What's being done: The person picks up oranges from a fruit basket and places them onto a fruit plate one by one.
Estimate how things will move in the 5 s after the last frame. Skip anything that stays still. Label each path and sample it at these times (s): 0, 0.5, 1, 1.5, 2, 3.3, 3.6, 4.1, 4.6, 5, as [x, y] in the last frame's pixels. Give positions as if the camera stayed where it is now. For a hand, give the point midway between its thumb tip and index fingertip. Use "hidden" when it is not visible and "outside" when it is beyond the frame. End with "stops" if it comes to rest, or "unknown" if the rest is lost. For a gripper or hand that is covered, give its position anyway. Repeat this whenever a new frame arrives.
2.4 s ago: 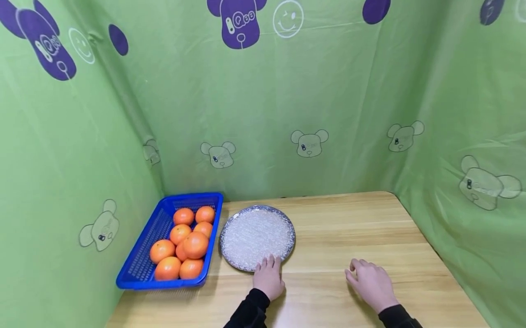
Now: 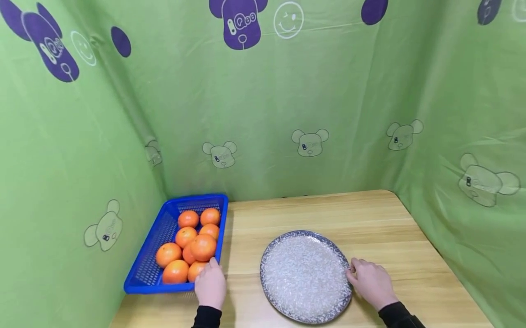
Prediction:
blue plastic basket: [181, 243] [192, 253] [203, 263] stops
orange: [203, 248] [215, 257] [229, 268] [231, 267] [231, 257] [300, 239] stops
orange: [198, 272] [209, 283] [222, 295] stops
orange: [210, 233] [221, 241] [233, 249] stops
orange: [190, 254] [200, 263] [212, 273] hidden hidden [220, 271] stops
orange: [176, 273] [186, 284] [198, 295] stops
orange: [186, 237] [196, 244] [207, 252] stops

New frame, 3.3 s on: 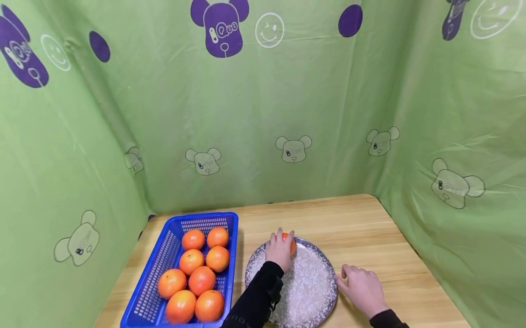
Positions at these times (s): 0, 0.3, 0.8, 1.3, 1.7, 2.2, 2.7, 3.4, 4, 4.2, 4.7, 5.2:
orange: [209, 306] [209, 306] [209, 306] [209, 306] [208, 307] [209, 306] [214, 266] [269, 236] [266, 255] [266, 255] [266, 258] [267, 260]
left hand: [294, 242] [296, 239] [276, 219] [222, 253] [222, 305] [216, 306] [222, 266] [277, 234] [273, 246] [274, 246] [272, 248] [269, 235]
right hand: [341, 278] [340, 278] [337, 275] [335, 276] [333, 273] [330, 271] [329, 273] [330, 275] stops

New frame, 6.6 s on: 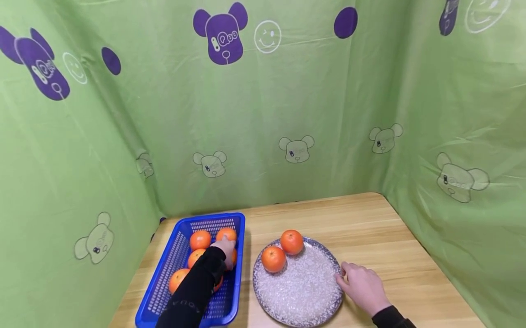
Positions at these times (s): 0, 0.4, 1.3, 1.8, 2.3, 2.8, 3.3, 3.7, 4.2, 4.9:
orange: hidden [228, 239] [294, 254] [300, 273] [301, 268] [304, 264] stops
orange: [213, 280] [213, 280] [213, 280] [213, 280] [213, 280] [213, 280] [213, 280] [212, 279] [211, 278] [223, 257]

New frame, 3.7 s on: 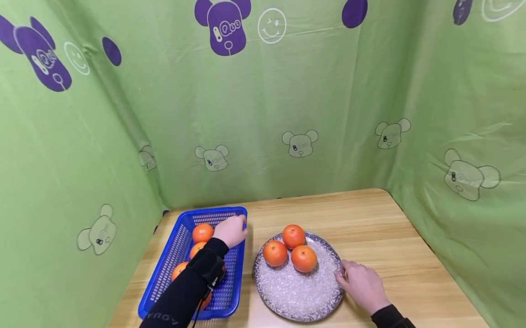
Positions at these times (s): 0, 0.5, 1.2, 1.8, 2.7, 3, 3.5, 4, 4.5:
orange: [213, 272] [213, 272] [224, 252] [273, 251] [288, 278] stops
left hand: [249, 228] [219, 263] [235, 253] [280, 248] [296, 279] [296, 280] [294, 280] [232, 239] [204, 293]

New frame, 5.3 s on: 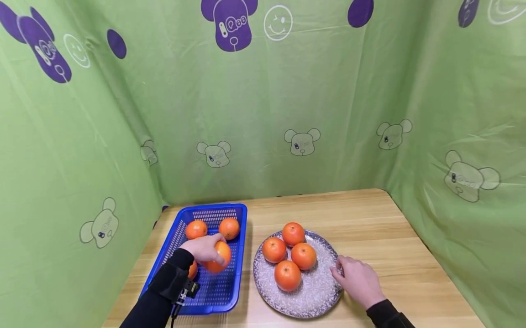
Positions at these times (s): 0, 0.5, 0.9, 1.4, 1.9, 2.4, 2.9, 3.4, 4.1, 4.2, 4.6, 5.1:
orange: [216, 256] [251, 245] [268, 264] [265, 269] [266, 271] stops
orange: [200, 249] [200, 249] [200, 249] [200, 249] [200, 249] [200, 249] [200, 249] [200, 249] [202, 250] [203, 249] [215, 234] [272, 246]
left hand: [227, 255] [258, 240] [273, 260] [272, 267] [274, 271] [273, 273] [278, 271] [216, 217] [211, 247] [212, 247] [225, 232] [276, 242]
right hand: [336, 269] [336, 270] [335, 271] [334, 273] [334, 273] [333, 272] [334, 272] [335, 273] [337, 272] [338, 272] [335, 271] [311, 261]

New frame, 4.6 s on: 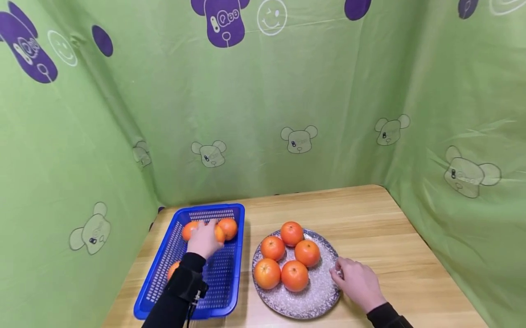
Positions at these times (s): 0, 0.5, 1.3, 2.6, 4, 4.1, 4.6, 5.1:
orange: [212, 236] [271, 249] [301, 270] [327, 265] [310, 231] [310, 233] [310, 237] [312, 238]
left hand: [223, 233] [275, 243] [304, 261] [263, 265] stops
right hand: [335, 270] [310, 261] [302, 268] [325, 261] [309, 226] stops

